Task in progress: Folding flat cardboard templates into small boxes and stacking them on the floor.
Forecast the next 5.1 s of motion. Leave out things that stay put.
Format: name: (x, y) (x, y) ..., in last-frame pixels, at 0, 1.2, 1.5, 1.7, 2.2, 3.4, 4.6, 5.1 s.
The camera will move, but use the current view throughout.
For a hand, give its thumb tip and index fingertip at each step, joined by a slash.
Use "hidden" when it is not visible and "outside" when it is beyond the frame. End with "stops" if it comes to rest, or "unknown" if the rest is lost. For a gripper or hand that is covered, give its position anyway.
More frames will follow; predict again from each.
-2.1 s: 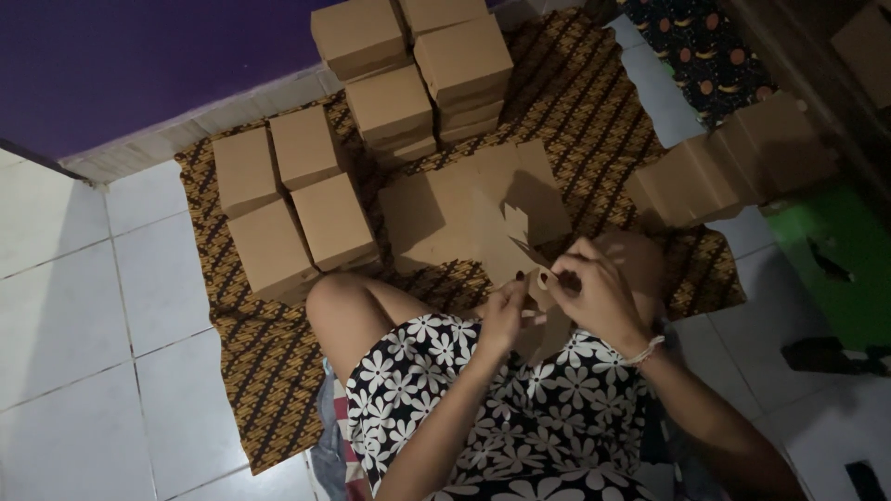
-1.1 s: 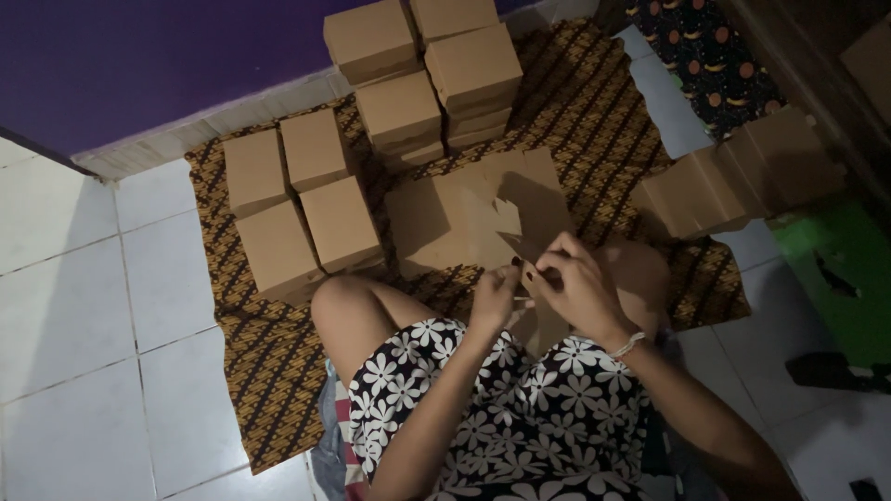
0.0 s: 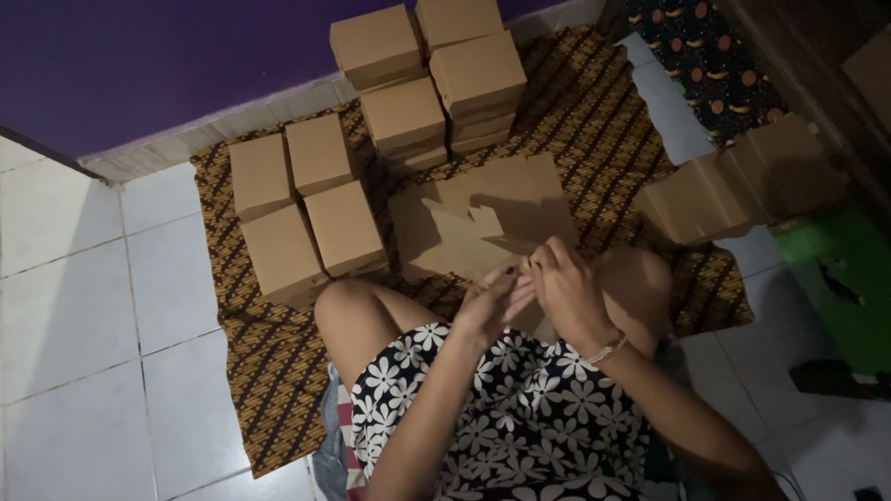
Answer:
brown cardboard box template: (498, 257) (477, 251) (464, 239) (467, 258) (466, 259) (457, 262) (463, 274) (470, 241)
left hand: (512, 276)/(511, 266) (481, 267)/(481, 256) (490, 263)/(472, 258) (498, 270)/(497, 262) (497, 278)/(495, 259) (506, 274)/(505, 266) (424, 268)/(401, 244) (493, 294)/(495, 287)
right hand: (529, 256)/(537, 269) (489, 275)/(496, 271) (499, 267)/(501, 254) (508, 257)/(509, 256) (500, 248)/(510, 254) (510, 260)/(505, 263) (564, 266)/(569, 260) (537, 311)/(541, 316)

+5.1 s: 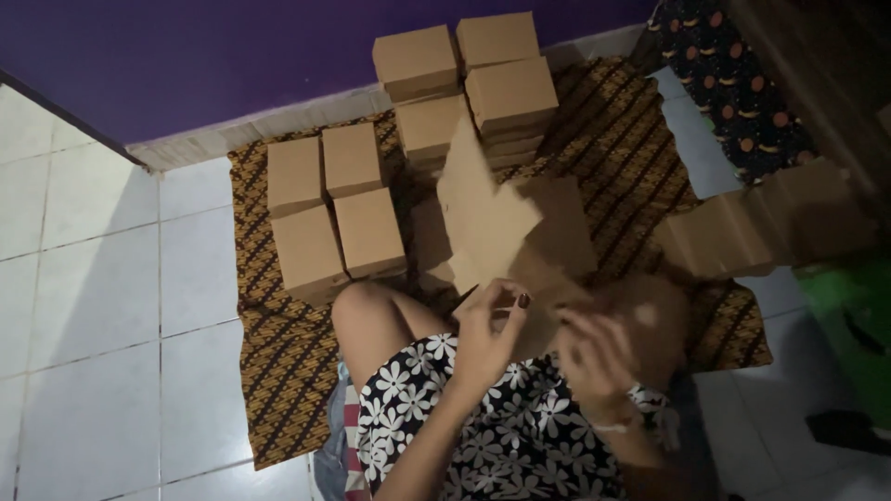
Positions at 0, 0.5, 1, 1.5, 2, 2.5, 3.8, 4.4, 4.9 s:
brown cardboard box template: (504, 250) (500, 277) (477, 272) (487, 282) (493, 302) (503, 285) (471, 308) (468, 304) (463, 307)
left hand: (525, 302)/(525, 297) (520, 318)/(516, 314) (498, 300)/(516, 315) (471, 279)/(488, 303) (447, 258)/(456, 279) (486, 302)/(457, 279) (510, 303)/(518, 282) (530, 323)/(522, 289) (520, 315)/(519, 290)
right hand: (564, 325)/(568, 330) (546, 289)/(557, 259) (510, 325)/(510, 282) (541, 305)/(536, 293) (526, 327)/(523, 327) (556, 280)/(543, 274) (553, 272)/(552, 275) (540, 275)/(547, 277) (534, 277)/(543, 276)

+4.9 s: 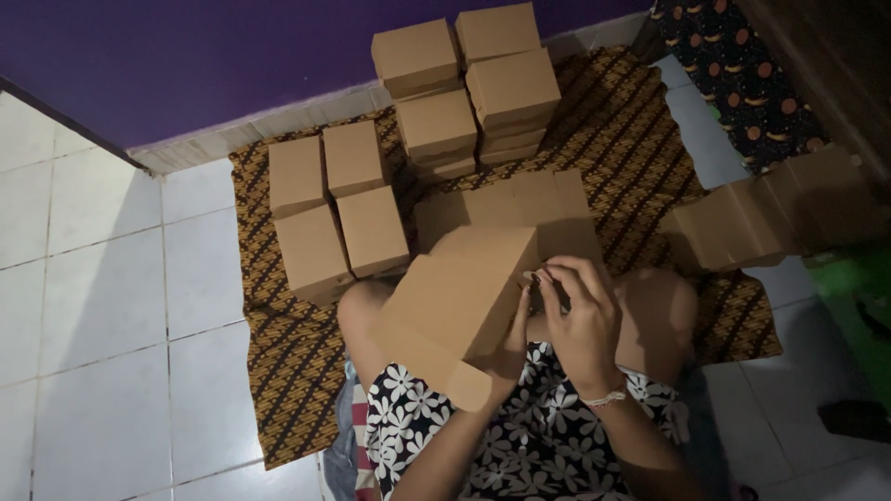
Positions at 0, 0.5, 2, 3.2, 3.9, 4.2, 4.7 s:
brown cardboard box template: (464, 303) (461, 304) (480, 282) (493, 265) (482, 270) stops
left hand: (523, 310)/(521, 284) (519, 309)/(531, 290) (489, 271)/(473, 276) (395, 309)/(443, 272) (484, 288)/(469, 271) (470, 278)/(457, 262) (473, 284)/(451, 264)
right hand: (535, 272)/(544, 271) (532, 271)/(543, 274) (514, 310)/(494, 286) (554, 254)/(562, 267) (543, 271)/(538, 263) (535, 273)/(513, 264) (533, 273)/(521, 267)

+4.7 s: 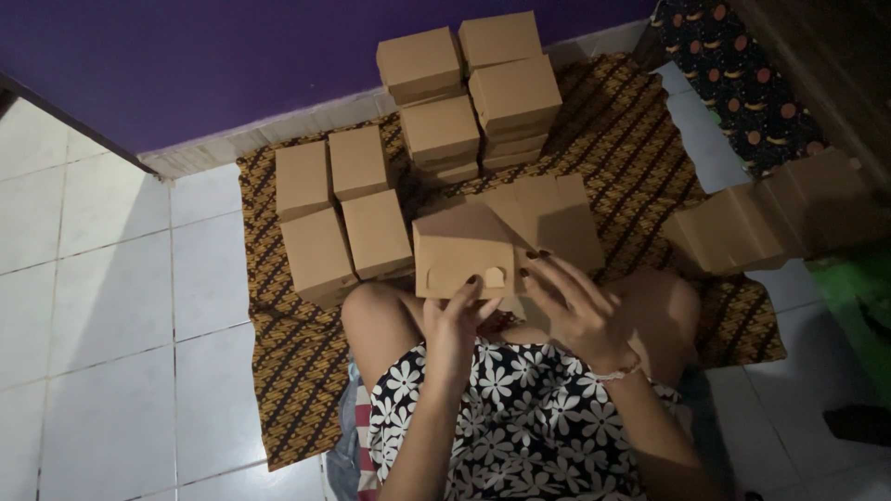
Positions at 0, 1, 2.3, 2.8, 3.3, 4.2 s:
brown cardboard box template: (484, 267) (495, 307) (496, 277) (506, 282) (507, 275) (505, 268)
left hand: (476, 284)/(454, 264) (532, 315)/(503, 260) (514, 297)/(511, 299) (525, 299)/(531, 299) (521, 293)/(524, 292) (518, 294)/(516, 289)

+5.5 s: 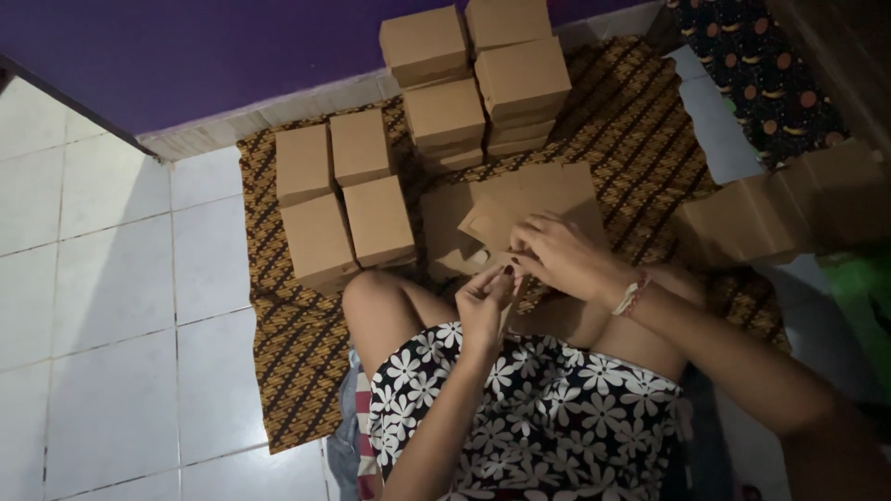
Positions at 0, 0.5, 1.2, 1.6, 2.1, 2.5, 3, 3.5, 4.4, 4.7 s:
brown cardboard box template: (504, 253) (501, 252) (499, 249) (500, 247) (502, 257) (506, 262) (503, 256) (505, 270) (497, 258) (530, 277)
left hand: (508, 273)/(500, 269) (505, 276)/(497, 271) (506, 274)/(495, 271) (507, 274)/(500, 270) (510, 279)/(506, 269) (512, 289)/(508, 273) (518, 285)/(505, 272) (518, 280)/(518, 270) (516, 277)/(506, 256) (557, 340)/(552, 314)
right hand: (521, 258)/(520, 248) (516, 257)/(525, 252) (519, 261)/(530, 258) (513, 256)/(526, 249) (515, 267)/(531, 261) (513, 265)/(525, 254) (521, 265)/(536, 263) (526, 255)/(522, 251) (530, 267)/(528, 245) (538, 254)/(535, 233)

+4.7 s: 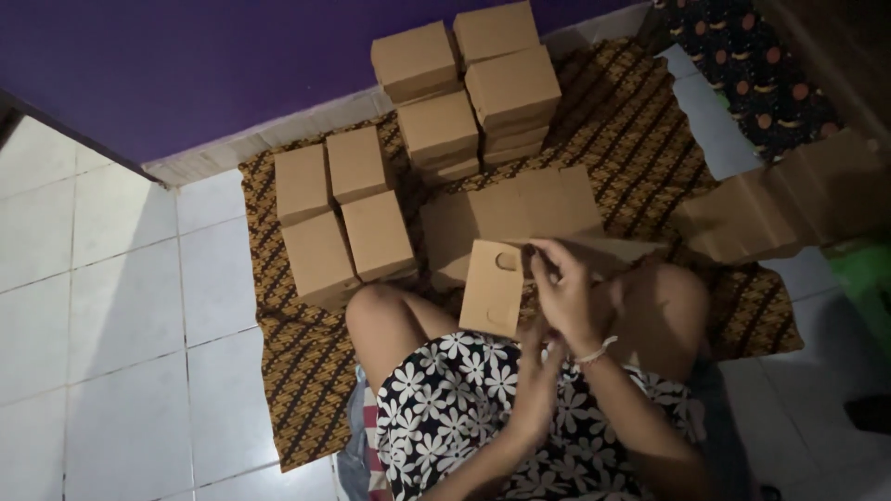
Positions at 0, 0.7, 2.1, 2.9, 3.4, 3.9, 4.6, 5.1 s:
brown cardboard box template: (526, 285) (523, 256) (530, 258) (504, 276) (507, 277) (502, 249) stops
left hand: (555, 347)/(550, 321) (512, 288)/(500, 295) (507, 306)/(500, 302) (506, 316)/(491, 279) (515, 289)/(499, 289) (525, 273)/(516, 274) (504, 253)/(510, 260) (506, 256)/(504, 273)
right hand: (533, 262)/(529, 241) (523, 274)/(531, 287) (522, 293)/(521, 307) (529, 305)/(517, 298) (529, 282)/(514, 267) (506, 239)/(513, 242) (501, 238)/(504, 217) (506, 241)/(519, 238)

